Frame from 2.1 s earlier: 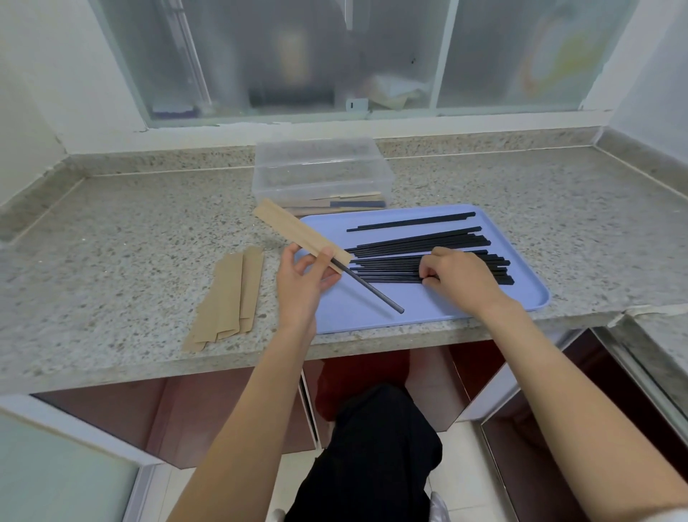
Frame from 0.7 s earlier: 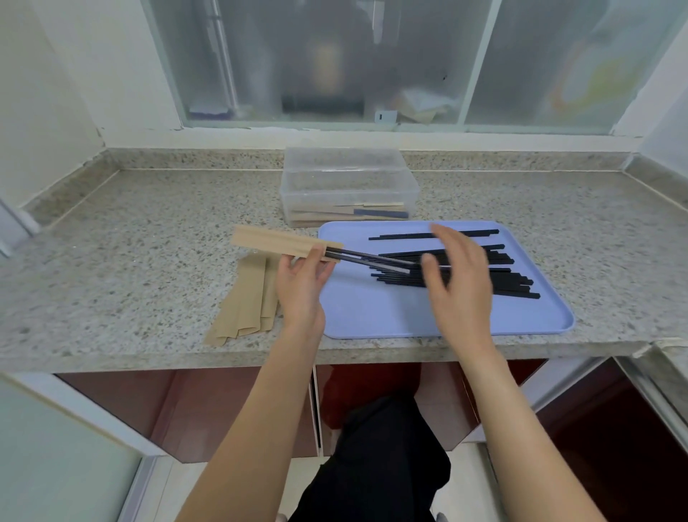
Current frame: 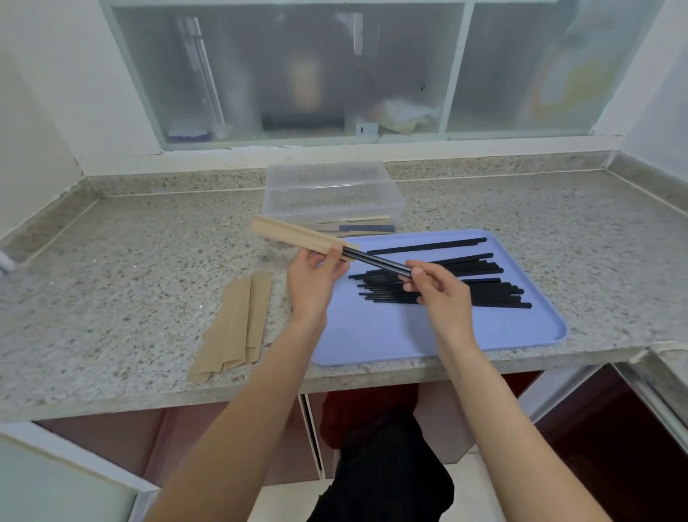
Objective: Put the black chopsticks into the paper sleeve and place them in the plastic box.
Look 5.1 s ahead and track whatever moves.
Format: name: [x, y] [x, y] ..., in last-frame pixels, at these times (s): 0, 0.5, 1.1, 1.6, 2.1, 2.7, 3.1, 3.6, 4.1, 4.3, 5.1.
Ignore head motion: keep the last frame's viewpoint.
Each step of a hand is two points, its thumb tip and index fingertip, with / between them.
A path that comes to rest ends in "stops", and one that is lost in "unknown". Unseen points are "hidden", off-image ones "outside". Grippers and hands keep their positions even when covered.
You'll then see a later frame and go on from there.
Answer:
brown paper sleeve: [302, 237] [314, 198] hidden hidden hidden hidden hidden hidden hidden hidden hidden
black chopstick: [344, 254] [347, 193] hidden hidden hidden hidden hidden hidden hidden hidden hidden
black chopstick: [346, 251] [347, 190] hidden hidden hidden hidden hidden hidden hidden hidden hidden
brown paper sleeve: hidden hidden hidden [232, 319] [225, 293] [286, 256] [281, 252] [300, 234] [268, 247] [297, 255] [315, 259]
black chopstick: [428, 244] [428, 244] [428, 244] [404, 259] [389, 249] [399, 303] [414, 301] [391, 306] [342, 276] [338, 277] [330, 292]
black chopstick: [420, 249] [420, 249] [420, 249] [420, 249] [420, 249] [420, 249] [420, 249] [420, 249] [420, 249] [420, 249] [408, 259]
left hand: [336, 243]/[334, 245] [311, 198]/[309, 187] [291, 237]/[294, 229] [260, 307]/[236, 286] [242, 276]/[227, 260] [272, 242]/[290, 231] [265, 239]/[297, 236] [316, 245]/[332, 233] [289, 253]/[293, 250] [318, 264]/[319, 260] [324, 274]/[316, 265]
right hand: [416, 269]/[406, 262] [401, 171]/[391, 176] [404, 243]/[393, 233] [384, 259]/[382, 258] [363, 248]/[355, 246] [361, 294]/[348, 289] [375, 298]/[354, 290] [360, 285]/[358, 280] [418, 306]/[412, 301] [405, 306]/[400, 298] [408, 258]/[403, 257]

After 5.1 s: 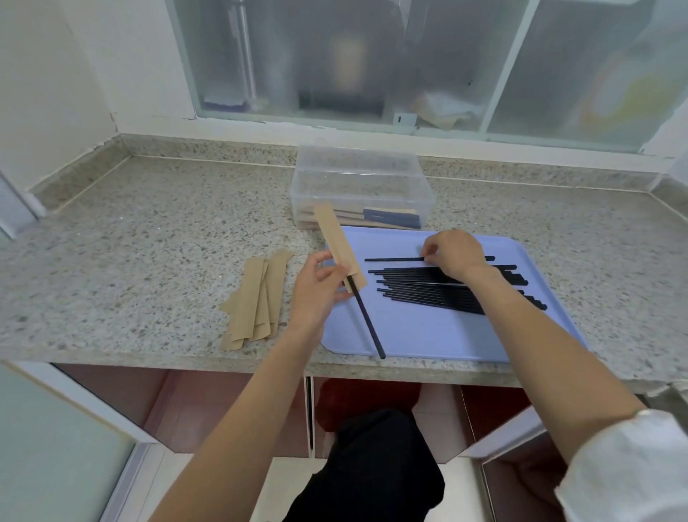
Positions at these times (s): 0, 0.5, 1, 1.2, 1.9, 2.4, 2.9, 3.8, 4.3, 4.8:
brown paper sleeve: [339, 246] [286, 235] [304, 246] [284, 243] [313, 231] [351, 177] hidden hidden hidden hidden
black chopstick: [350, 281] [319, 258] [341, 268] [323, 263] [354, 246] [388, 175] hidden hidden hidden hidden
black chopstick: [430, 258] [419, 269] [390, 280] [361, 270] [357, 243] [388, 173] hidden hidden hidden hidden
brown paper sleeve: hidden hidden hidden hidden hidden hidden hidden [237, 293] [210, 293] [291, 260]
black chopstick: hidden hidden hidden hidden hidden hidden hidden [432, 262] [427, 293] [431, 295]
left hand: [346, 263]/[338, 252] [313, 251]/[301, 249] [334, 260]/[322, 257] [315, 257]/[303, 255] [342, 237]/[336, 240] [330, 180]/[333, 176] [324, 192]/[330, 190] [266, 300]/[244, 271] [233, 285]/[221, 262] [288, 242]/[315, 252]
right hand: [430, 257]/[425, 256] [408, 267]/[403, 264] [377, 271]/[372, 267] [393, 265]/[395, 249] [429, 260]/[412, 256] [449, 163]/[435, 170] [411, 177]/[403, 183] [407, 260]/[396, 255] [371, 293]/[362, 287] [390, 281]/[381, 274]

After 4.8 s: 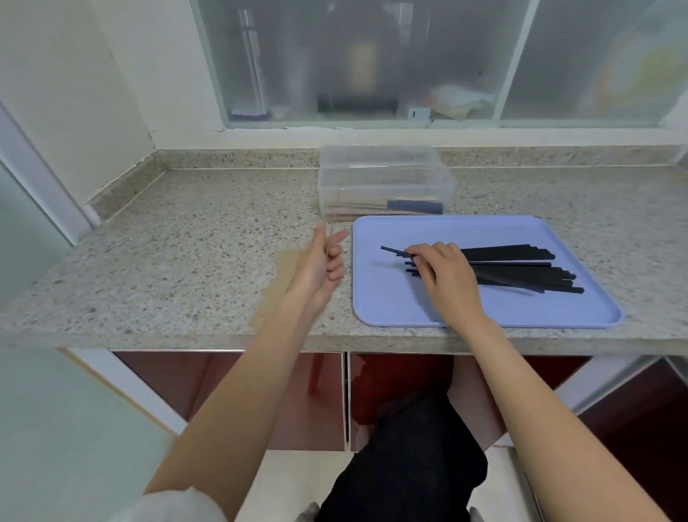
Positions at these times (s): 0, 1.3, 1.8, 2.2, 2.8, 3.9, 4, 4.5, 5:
brown paper sleeve: [326, 244] [340, 244] [341, 239] [356, 246] [348, 243] [365, 243] [365, 242] [355, 242] [353, 243]
black chopstick: [461, 269] [464, 276] [464, 278] [465, 273] [458, 267] [404, 258] [404, 258] [396, 252] [393, 254]
black chopstick: hidden hidden hidden hidden hidden hidden hidden [498, 289] [501, 254]
left hand: [323, 227]/[348, 236] [346, 238]/[350, 220] [369, 241]/[384, 232] [384, 243]/[388, 238] [383, 241]/[381, 241] [399, 249]/[398, 245] [398, 249]/[398, 244] [384, 245]/[377, 239] [380, 243]/[376, 240]
right hand: [421, 259]/[411, 253] [411, 268]/[398, 265] [424, 262]/[413, 254] [425, 260]/[414, 251] [504, 282]/[501, 276] [463, 271]/[460, 278] [464, 268]/[458, 273] [506, 287]/[503, 287] [513, 261]/[502, 255]

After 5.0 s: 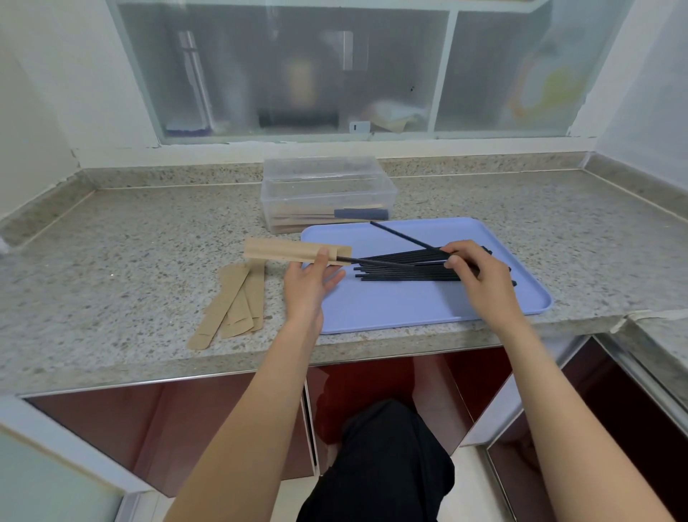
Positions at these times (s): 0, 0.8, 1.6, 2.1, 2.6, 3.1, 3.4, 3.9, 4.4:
brown paper sleeve: [298, 252] [296, 253] [296, 246] [322, 181] [314, 202] hidden hidden hidden hidden
black chopstick: [340, 259] [337, 259] [336, 260] [359, 189] [345, 197] hidden hidden hidden hidden
black chopstick: [441, 252] [369, 258] [338, 256] [359, 187] [345, 195] hidden hidden hidden hidden
brown paper sleeve: [219, 306] [219, 306] [219, 306] [219, 306] [219, 306] [213, 305] [209, 304] [216, 303] [279, 269]
black chopstick: hidden hidden hidden hidden hidden hidden [427, 285] [421, 266] [411, 269]
left hand: [324, 250]/[322, 248] [324, 249]/[323, 247] [323, 248]/[321, 243] [321, 261]/[325, 254] [310, 261]/[310, 250] [271, 276]/[277, 263] [232, 300]/[213, 280] [228, 297]/[214, 284] [274, 262]/[293, 261]
right hand: [451, 257]/[442, 252] [412, 244]/[404, 231] [405, 265]/[395, 262] [424, 189]/[415, 197] [380, 169]/[380, 178] [393, 264]/[388, 266] [391, 285]/[387, 286] [399, 271]/[391, 265] [381, 272]/[374, 270]

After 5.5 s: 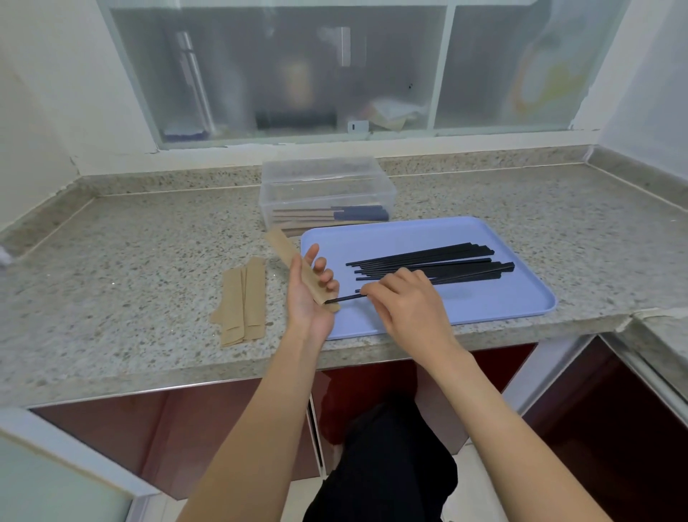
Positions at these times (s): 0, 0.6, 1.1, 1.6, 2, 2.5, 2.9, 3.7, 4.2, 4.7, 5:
brown paper sleeve: [301, 268] [304, 263] [297, 258] [294, 263] [302, 263] [300, 256] [299, 258] [298, 258] [290, 259] [293, 231] [296, 176]
black chopstick: [419, 285] [417, 298] [399, 277] [389, 266] [347, 267] [344, 268] [342, 268] [339, 267] [334, 263] [332, 255] [333, 193]
black chopstick: [428, 285] [428, 285] [428, 285] [428, 285] [428, 285] [428, 285] [431, 280] [411, 261] [376, 261] [334, 251] [335, 190]
left hand: [301, 253]/[319, 248] [340, 262]/[343, 259] [330, 256]/[327, 253] [329, 258]/[324, 253] [337, 260]/[335, 256] [334, 259]/[332, 253] [330, 259]/[331, 254] [332, 258]/[331, 255] [324, 256]/[321, 253] [323, 241]/[323, 244] [322, 183]/[325, 191]
right hand: [378, 290]/[371, 292] [379, 283]/[366, 274] [412, 283]/[413, 269] [477, 255]/[461, 261] [418, 265]/[406, 285] [416, 271]/[406, 282] [442, 275]/[439, 276] [415, 262]/[409, 261] [440, 271]/[460, 244] [399, 272]/[392, 261] [401, 206]/[393, 210]

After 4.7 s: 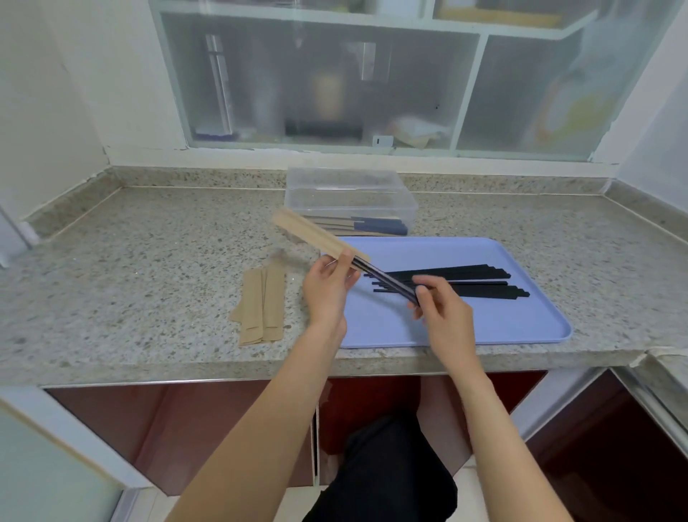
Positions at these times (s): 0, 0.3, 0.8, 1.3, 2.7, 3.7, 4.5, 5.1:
brown paper sleeve: [319, 238] [326, 185] [335, 205] hidden hidden hidden hidden hidden
black chopstick: [355, 264] [361, 204] [364, 198] hidden hidden hidden hidden hidden
black chopstick: [357, 260] [363, 201] [363, 195] hidden hidden hidden hidden hidden
brown paper sleeve: hidden hidden hidden [250, 301] [245, 253] [301, 241] [318, 240] [336, 248]
black chopstick: hidden hidden hidden hidden [387, 266] [380, 287] [354, 263] [364, 278]
left hand: [347, 250]/[347, 252] [351, 194]/[352, 202] [313, 210]/[322, 202] [271, 256]/[271, 242] [249, 259]/[251, 254] [323, 248]/[329, 246] [338, 251]/[330, 248] [351, 264]/[347, 257]
right hand: [420, 286]/[413, 276] [425, 223]/[418, 226] [413, 176]/[404, 184] [415, 265]/[400, 250] [367, 262]/[352, 253] [357, 282]/[345, 264] [409, 286]/[403, 284] [438, 263]/[439, 261]

